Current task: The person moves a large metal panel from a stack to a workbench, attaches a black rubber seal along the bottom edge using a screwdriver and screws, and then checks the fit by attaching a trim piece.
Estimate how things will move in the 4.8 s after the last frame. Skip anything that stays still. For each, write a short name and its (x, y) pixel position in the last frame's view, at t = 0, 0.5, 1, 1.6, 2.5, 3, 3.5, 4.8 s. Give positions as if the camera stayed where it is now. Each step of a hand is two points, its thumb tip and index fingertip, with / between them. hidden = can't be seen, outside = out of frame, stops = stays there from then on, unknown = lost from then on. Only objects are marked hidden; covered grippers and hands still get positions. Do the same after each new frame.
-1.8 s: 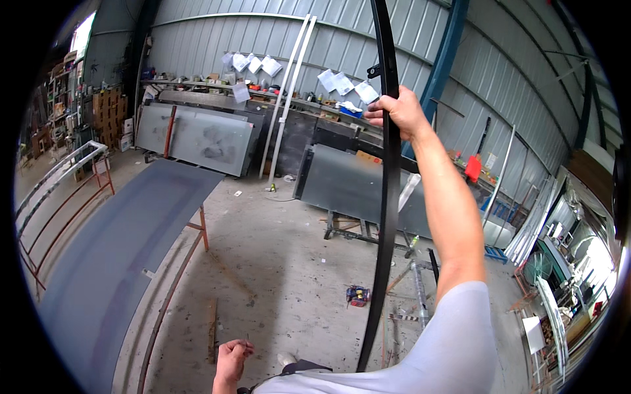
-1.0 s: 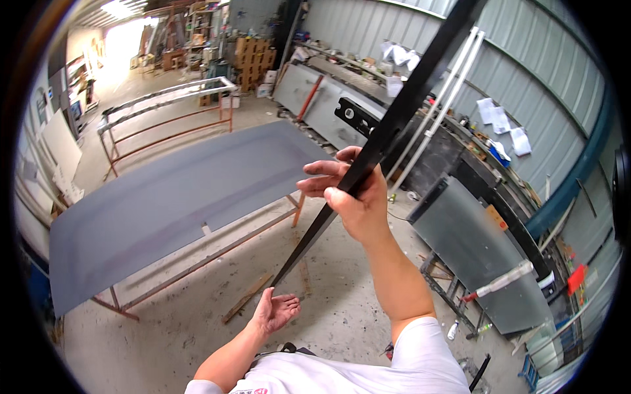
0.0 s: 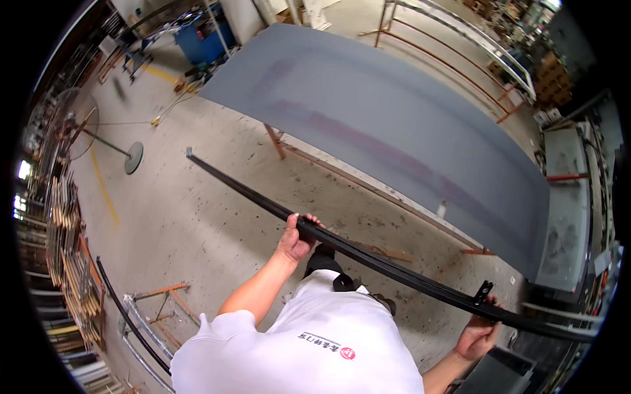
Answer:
long black metal frame profile with bracket: (434, 290) (413, 228) (412, 234) (416, 233) (408, 234) (420, 228) (421, 227) (399, 178)
left hand: (291, 211)/(307, 217) (289, 159)/(295, 163) (296, 163)/(301, 170) (299, 161)/(304, 166) (296, 160)/(300, 163) (318, 163)/(318, 165) (324, 169)/(326, 170) (227, 121)/(238, 134)
right hand: (499, 324)/(502, 304) (448, 245)/(447, 240) (440, 242)/(436, 240) (442, 241)/(439, 238) (438, 237)/(437, 234) (446, 243)/(441, 239) (452, 245)/(445, 242) (429, 212)/(412, 215)

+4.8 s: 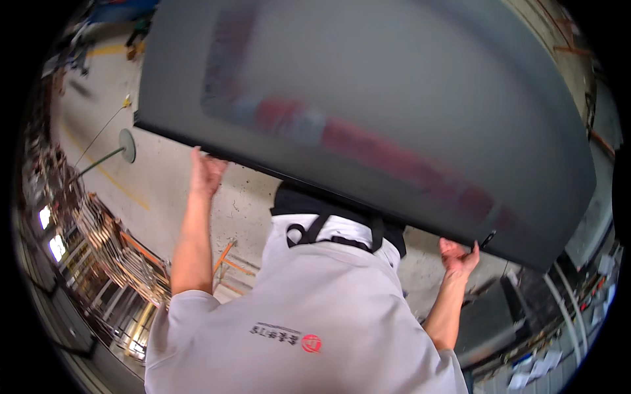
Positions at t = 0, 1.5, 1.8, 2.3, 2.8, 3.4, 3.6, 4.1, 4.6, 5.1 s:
long black metal frame profile with bracket: (454, 237) (438, 230) (476, 249) (466, 224) (460, 241) (454, 238) (463, 241) (463, 236) (447, 260) (486, 225)
left hand: (198, 146)/(221, 146) (220, 152)/(227, 151) (273, 167)/(281, 176) (328, 161)/(334, 157) (314, 174)/(317, 169) (392, 200)/(390, 189) (367, 186)/(366, 178) (359, 180)/(355, 171) (382, 235)/(386, 234) (442, 196)/(451, 194)
right hand: (476, 240)/(458, 230) (427, 227)/(423, 220) (404, 208)/(402, 202) (412, 219)/(407, 220) (498, 250)/(496, 242) (501, 255)/(500, 253) (523, 262)/(522, 257) (525, 259)/(522, 254) (517, 274)/(514, 268) (540, 258)/(538, 249)

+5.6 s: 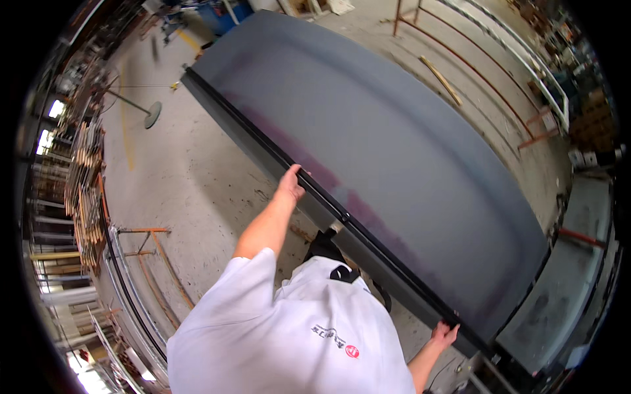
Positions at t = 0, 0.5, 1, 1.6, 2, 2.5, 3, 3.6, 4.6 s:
left hand: (300, 163)/(304, 168) (281, 242)/(281, 244) (262, 262)/(263, 264) (229, 253)/(232, 255) (240, 287)/(242, 288) (238, 274)/(241, 275) (219, 273)/(222, 274) (191, 232)/(194, 233) (143, 150)/(144, 150)
right hand: (460, 324)/(457, 315) (458, 305)/(449, 308) (455, 301)/(446, 310) (368, 210)/(376, 215) (365, 216)/(369, 218) (373, 219)/(375, 221) (384, 222)/(386, 224) (289, 123)/(296, 131) (159, 82)/(162, 83)

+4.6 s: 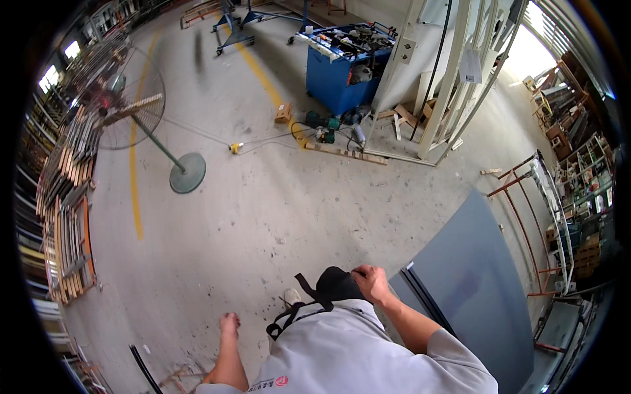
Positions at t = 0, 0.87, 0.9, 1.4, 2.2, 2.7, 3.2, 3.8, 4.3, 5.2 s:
left hand: (233, 314)/(234, 314) (246, 176)/(248, 180) (247, 170)/(248, 174) (254, 94)/(256, 96) (269, 134)/(270, 139) (264, 125)/(266, 128) (265, 123)/(266, 126) (267, 117)/(269, 120) (269, 96)/(271, 100) (309, 26)/(311, 27)
right hand: (353, 273)/(353, 272) (333, 107)/(335, 110) (333, 106)/(336, 109) (340, 64)/(341, 67) (343, 56)/(343, 57) (342, 58)/(343, 59) (343, 56)/(344, 58) (348, 56)/(348, 58) (351, 49)/(351, 50) (342, 50)/(341, 50)

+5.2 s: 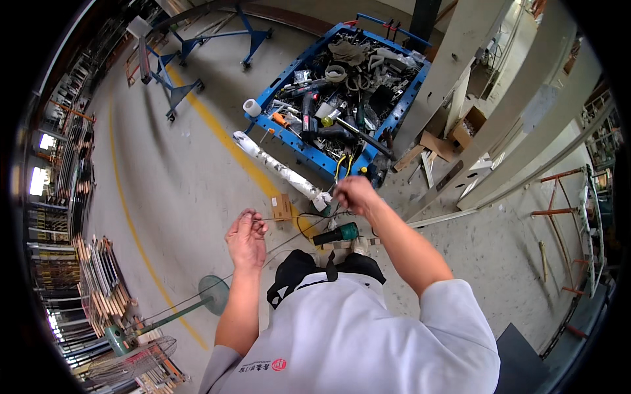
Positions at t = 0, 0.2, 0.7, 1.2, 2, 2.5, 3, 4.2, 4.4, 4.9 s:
thin metal hex key: (334, 210) (329, 188) (331, 355) outside outside outside hidden outside stops
small dark hex key: (268, 220) hidden hidden hidden hidden hidden outside hidden hidden hidden
left hand: (249, 214)/(254, 211) (245, 222)/(250, 220) (334, 348)/(339, 350) outside outside outside outside outside stops
right hand: (337, 186)/(335, 187) (337, 170)/(335, 171) (329, 358)/(332, 355) outside outside outside outside outside stops

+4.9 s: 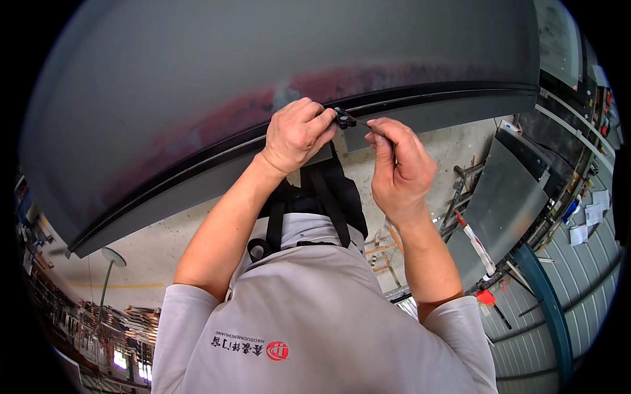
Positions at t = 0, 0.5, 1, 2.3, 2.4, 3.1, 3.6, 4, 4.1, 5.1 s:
thin metal hex key: (362, 122) (371, 117) (362, 133) (368, 139) (369, 139) (358, 134) stops
left hand: (329, 126)/(332, 114) (331, 127)/(334, 114) (330, 127)/(333, 114) (328, 108)/(312, 109) stops
right hand: (379, 137)/(380, 126) (394, 123)/(390, 117) (372, 143)/(375, 136) (363, 137)/(371, 134) (364, 137)/(371, 135) (382, 141)/(362, 142) (370, 146)/(363, 145) (390, 138)/(373, 132) (385, 140)/(370, 133) (368, 139)/(372, 147)

